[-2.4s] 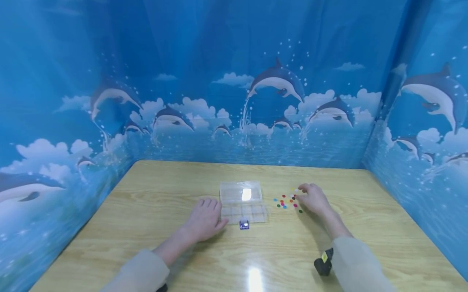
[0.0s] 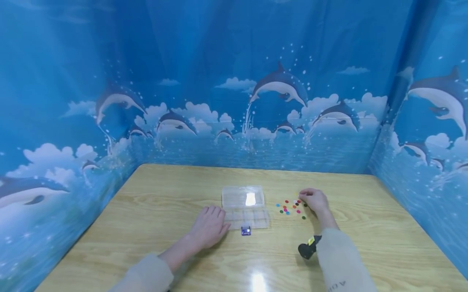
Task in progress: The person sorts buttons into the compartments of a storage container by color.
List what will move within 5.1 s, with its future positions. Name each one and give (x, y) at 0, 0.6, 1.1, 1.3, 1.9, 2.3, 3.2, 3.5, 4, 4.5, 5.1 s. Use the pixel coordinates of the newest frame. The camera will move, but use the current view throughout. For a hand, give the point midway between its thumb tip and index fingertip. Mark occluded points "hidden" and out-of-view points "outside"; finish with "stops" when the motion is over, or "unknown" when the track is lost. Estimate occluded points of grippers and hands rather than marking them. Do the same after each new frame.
white button: (300, 197) (300, 197) (299, 198) (299, 198) (300, 195) (300, 190) (278, 185) (269, 188) (256, 191) (245, 196) (235, 201)
right hand: (300, 194) (300, 195) (301, 198) (301, 199) (301, 194) (300, 189) (278, 186) (269, 189) (257, 192) (245, 196) (235, 201)

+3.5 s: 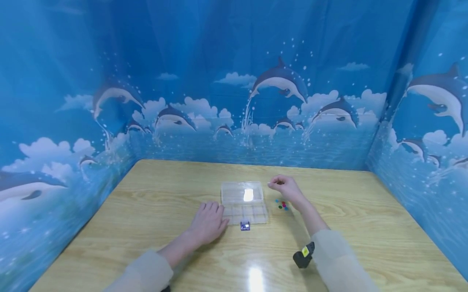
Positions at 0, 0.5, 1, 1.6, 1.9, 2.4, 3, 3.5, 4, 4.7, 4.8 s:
white button: (268, 184) (256, 188) (245, 192) (235, 197) (232, 201) (229, 205) (228, 210) stops
right hand: (269, 185) (256, 188) (244, 192) (235, 197) (231, 201) (229, 204) (232, 201) (245, 194) (262, 191) (280, 188) (282, 187)

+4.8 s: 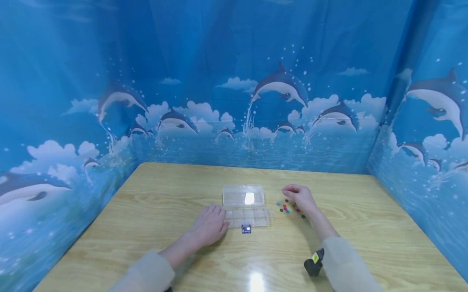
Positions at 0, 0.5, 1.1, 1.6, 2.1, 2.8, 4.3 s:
white button: (294, 200) (294, 200) (294, 200) (294, 200) (294, 201) (294, 201) (283, 195)
right hand: (283, 190) (295, 191) (295, 196) (295, 199) (295, 201) (295, 202) (283, 195)

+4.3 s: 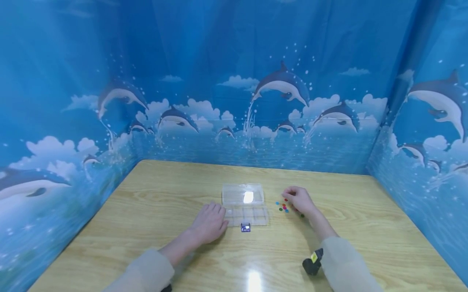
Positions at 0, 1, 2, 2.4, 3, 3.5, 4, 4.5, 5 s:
white button: (283, 195) (268, 193) (253, 193) (247, 195) (239, 197) (232, 201) (230, 202) (229, 203) (229, 213)
right hand: (283, 194) (267, 193) (253, 194) (248, 196) (239, 197) (232, 200) stops

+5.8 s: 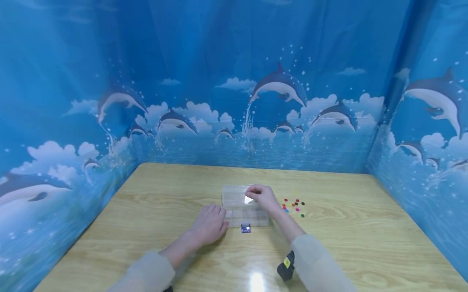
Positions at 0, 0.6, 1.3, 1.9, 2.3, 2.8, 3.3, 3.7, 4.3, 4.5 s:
right hand: (245, 194) (262, 189) (280, 191) (286, 195) (285, 198) (284, 204) (283, 205) (284, 206) (285, 205) (287, 201)

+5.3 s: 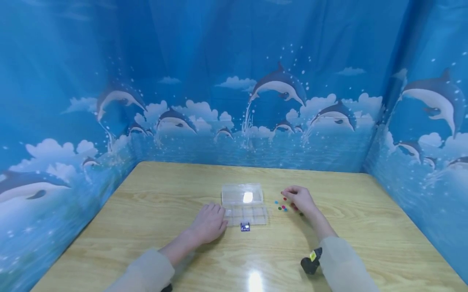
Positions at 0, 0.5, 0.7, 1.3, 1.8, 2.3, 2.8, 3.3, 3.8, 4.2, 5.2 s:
orange button: (282, 192) (274, 190) (270, 190) (258, 193) (248, 195) (241, 198) (239, 199) (239, 210) stops
right hand: (282, 193) (274, 192) (270, 191) (257, 194) (248, 196) (241, 199) (239, 200) (242, 197) (255, 192) (267, 190) (291, 190)

